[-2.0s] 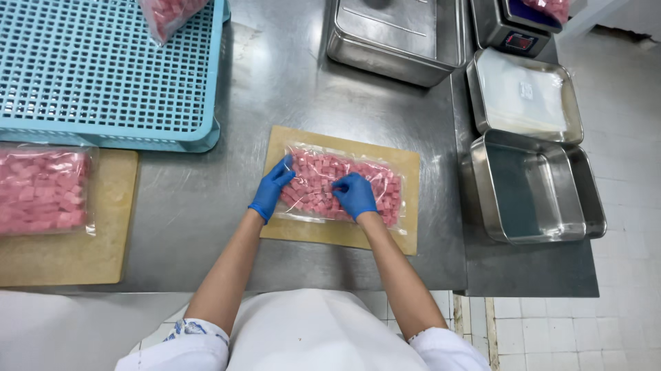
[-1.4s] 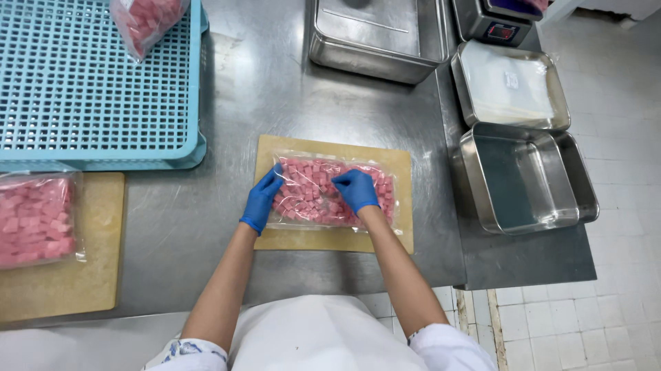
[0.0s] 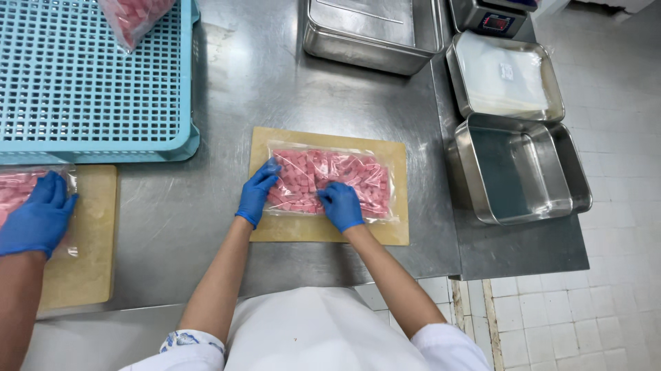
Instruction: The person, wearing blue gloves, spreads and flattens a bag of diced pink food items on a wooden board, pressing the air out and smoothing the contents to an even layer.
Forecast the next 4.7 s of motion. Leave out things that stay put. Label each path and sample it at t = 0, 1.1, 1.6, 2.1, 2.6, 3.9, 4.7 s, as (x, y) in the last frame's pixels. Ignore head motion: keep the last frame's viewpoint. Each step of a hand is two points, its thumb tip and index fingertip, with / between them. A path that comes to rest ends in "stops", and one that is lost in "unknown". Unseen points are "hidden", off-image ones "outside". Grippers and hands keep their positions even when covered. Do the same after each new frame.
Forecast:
right hand: (321, 200)/(319, 195) (332, 191)/(329, 185) (360, 168)/(358, 163) (363, 172)/(361, 167) (357, 171)/(359, 170) (363, 184)/(373, 168) (341, 183)/(353, 162)

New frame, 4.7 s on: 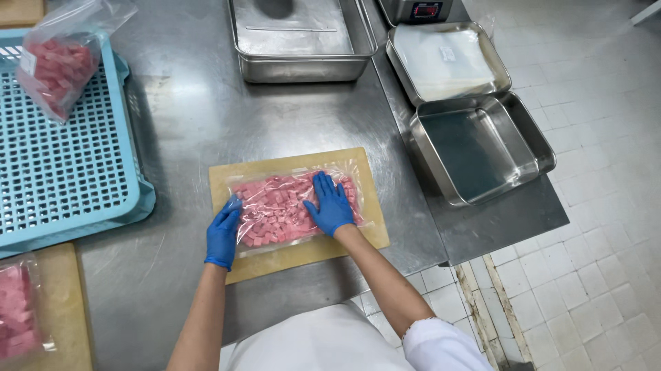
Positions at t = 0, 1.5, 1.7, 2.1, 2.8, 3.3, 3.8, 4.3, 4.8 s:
right hand: (308, 200)/(316, 176) (315, 215)/(321, 193) (319, 230)/(326, 206) (314, 228)/(314, 208) (316, 214)/(313, 210) (320, 218)/(317, 213) (318, 217)/(316, 209) (315, 208)/(313, 204) (315, 217)/(312, 215)

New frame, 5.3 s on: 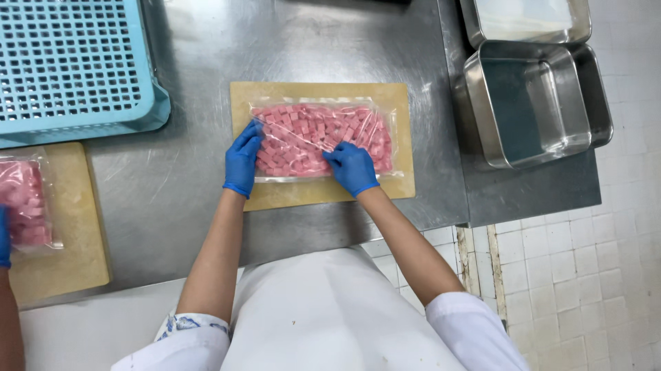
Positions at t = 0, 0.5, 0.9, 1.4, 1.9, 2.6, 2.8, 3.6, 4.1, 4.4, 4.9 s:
left hand: (259, 138)/(260, 126) (258, 137)/(257, 121) (258, 142)/(244, 120) stops
right hand: (329, 160)/(325, 158) (356, 171)/(353, 152) (356, 161)/(356, 152) (352, 157)/(349, 145) (344, 149)/(342, 146) (347, 152)/(345, 146) (348, 158)/(344, 155) (359, 142)/(357, 134) (360, 137)/(358, 135) (358, 156)/(355, 144) (361, 150)/(376, 125)

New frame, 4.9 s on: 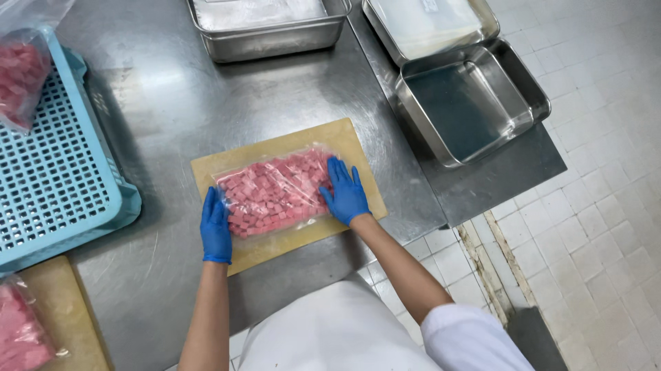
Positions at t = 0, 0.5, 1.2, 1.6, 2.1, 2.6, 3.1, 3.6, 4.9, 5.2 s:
right hand: (321, 190)/(329, 164) (317, 175)/(323, 155) (310, 191)/(314, 164) (293, 183)/(296, 158) (283, 206)/(273, 187) (290, 211)/(286, 210) (292, 221)/(284, 215) (291, 216)/(286, 214) (331, 187)/(331, 189) (332, 194)/(330, 190)

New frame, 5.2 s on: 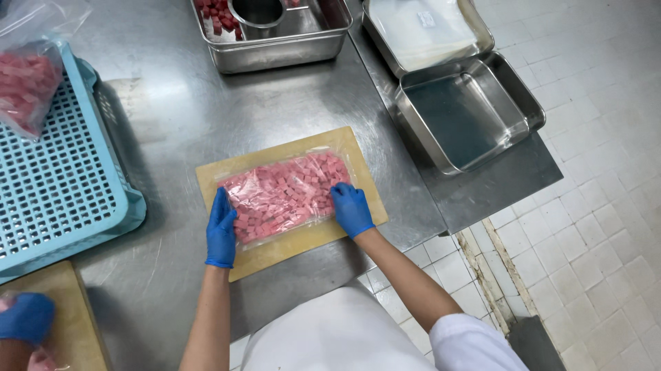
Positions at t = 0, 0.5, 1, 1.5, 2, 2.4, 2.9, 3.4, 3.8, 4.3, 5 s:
right hand: (334, 197)/(332, 194) (348, 195)/(345, 190) (330, 173)/(328, 169) (333, 178)/(331, 176) (341, 164)/(334, 159) (338, 199)/(337, 191) (339, 185)/(340, 182) (344, 195)/(350, 191) (342, 184)/(343, 177) (344, 181)/(341, 177) (339, 187)/(338, 182)

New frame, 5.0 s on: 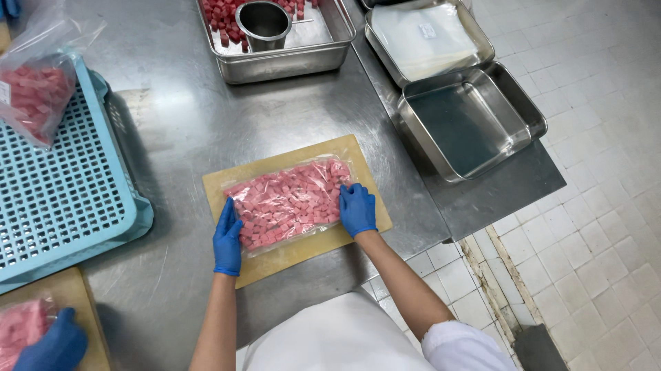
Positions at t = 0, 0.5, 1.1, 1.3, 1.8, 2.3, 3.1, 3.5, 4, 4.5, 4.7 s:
right hand: (341, 194)/(340, 189) (349, 203)/(349, 199) (350, 200)/(349, 197) (349, 212)/(348, 207) (347, 215)/(346, 216) (336, 214)/(331, 211) (332, 214)/(330, 210) (349, 200)/(348, 195) (350, 197)/(352, 192) (316, 202)/(313, 198) (311, 198)/(308, 194)

